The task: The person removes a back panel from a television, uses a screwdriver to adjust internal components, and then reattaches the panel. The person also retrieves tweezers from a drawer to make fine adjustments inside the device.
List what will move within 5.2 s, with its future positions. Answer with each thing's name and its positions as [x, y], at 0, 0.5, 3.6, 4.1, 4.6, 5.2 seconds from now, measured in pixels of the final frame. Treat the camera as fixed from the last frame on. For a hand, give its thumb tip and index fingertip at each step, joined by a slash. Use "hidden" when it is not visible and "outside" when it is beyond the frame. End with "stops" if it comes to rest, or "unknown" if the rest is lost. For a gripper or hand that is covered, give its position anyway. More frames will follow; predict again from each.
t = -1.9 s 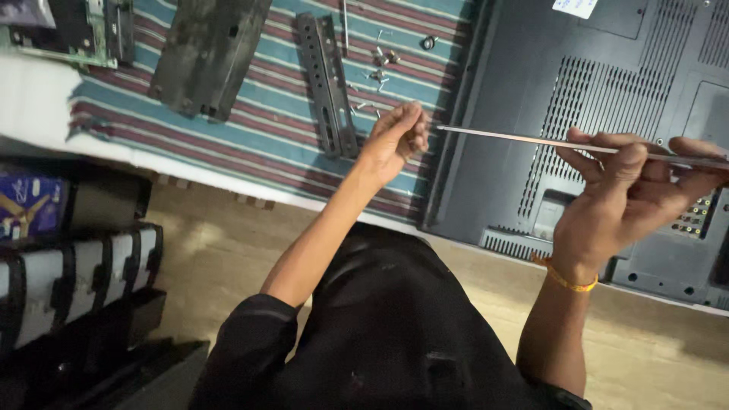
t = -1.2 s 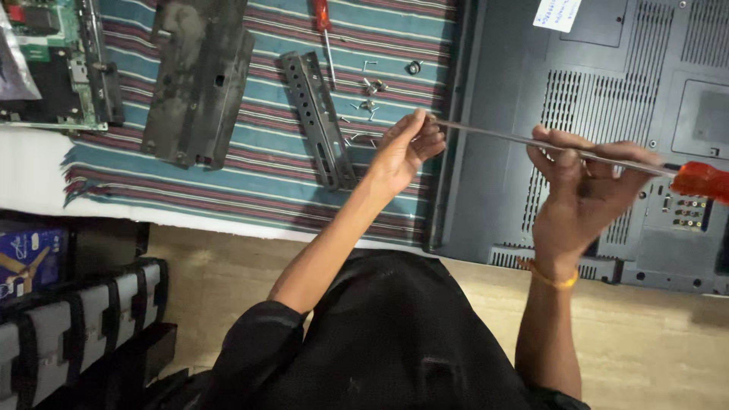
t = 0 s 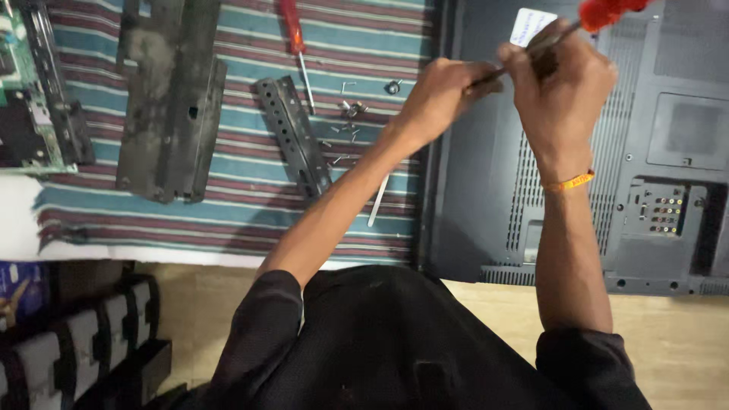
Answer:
long red-handled screwdriver: [547, 43] [514, 64] hidden hidden hidden outside
left hand: [497, 87]/[499, 77] [471, 104]/[478, 91] unknown
right hand: [521, 44]/[544, 59] [570, 77]/[605, 81] [304, 244]/[296, 237] [305, 243]/[295, 235] [452, 80]/[448, 58] outside

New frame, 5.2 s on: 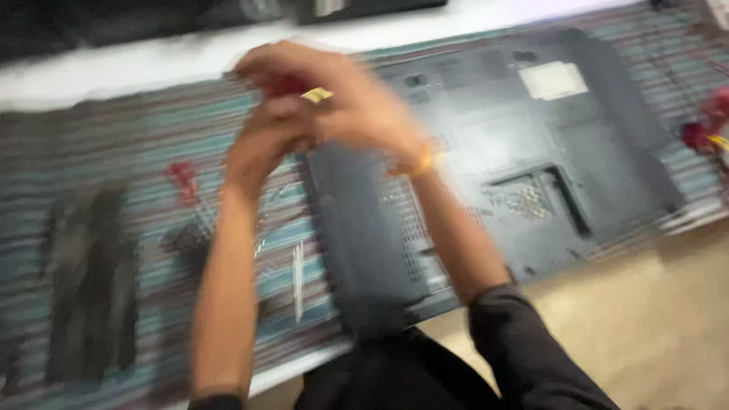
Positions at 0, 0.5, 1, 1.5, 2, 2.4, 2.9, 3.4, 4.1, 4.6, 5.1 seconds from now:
long red-handled screwdriver: [285, 93] [279, 107] [273, 119] [316, 120] [335, 126] [343, 122] [335, 117] [344, 113] [331, 119] [347, 134] [343, 140]
left hand: [336, 118]/[332, 125] [291, 106]/[288, 92] [310, 113]/[308, 90] [338, 132]/[321, 81] [375, 133]/[373, 110] [378, 132]/[378, 117] [365, 93]/[353, 87] [358, 101]/[341, 91] [376, 118]/[371, 98] [265, 142]/[248, 123] [253, 197]/[245, 197]
right hand: [257, 112]/[232, 65] [269, 107]/[268, 55] [243, 123]/[204, 85] [323, 99]/[301, 74] [312, 112]/[319, 96] unknown

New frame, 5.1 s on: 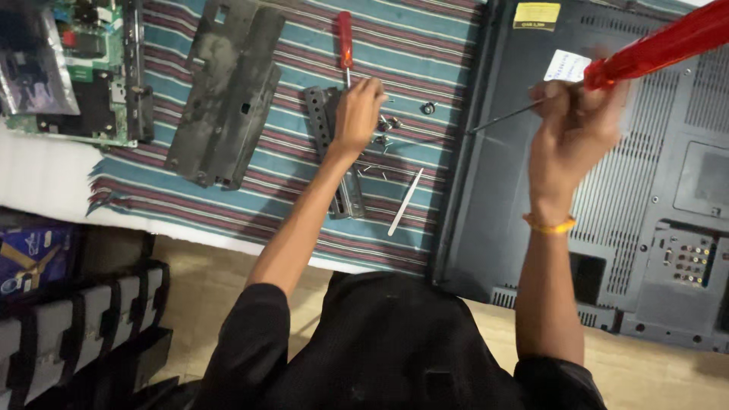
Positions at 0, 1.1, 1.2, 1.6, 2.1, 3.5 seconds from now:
long red-handled screwdriver: [581, 85] [640, 122] [632, 116] [649, 29] outside outside
small metal screw: hidden [435, 103] [437, 104] [473, 30] [497, 12] hidden
left hand: [389, 93]/[382, 88] [418, 97]/[429, 100] [420, 97]/[429, 101] [450, 46]/[462, 69] [454, 73]/[457, 90] outside
right hand: [578, 73]/[584, 65] [618, 109]/[641, 116] [611, 105]/[634, 111] [625, 22]/[657, 1] outside outside

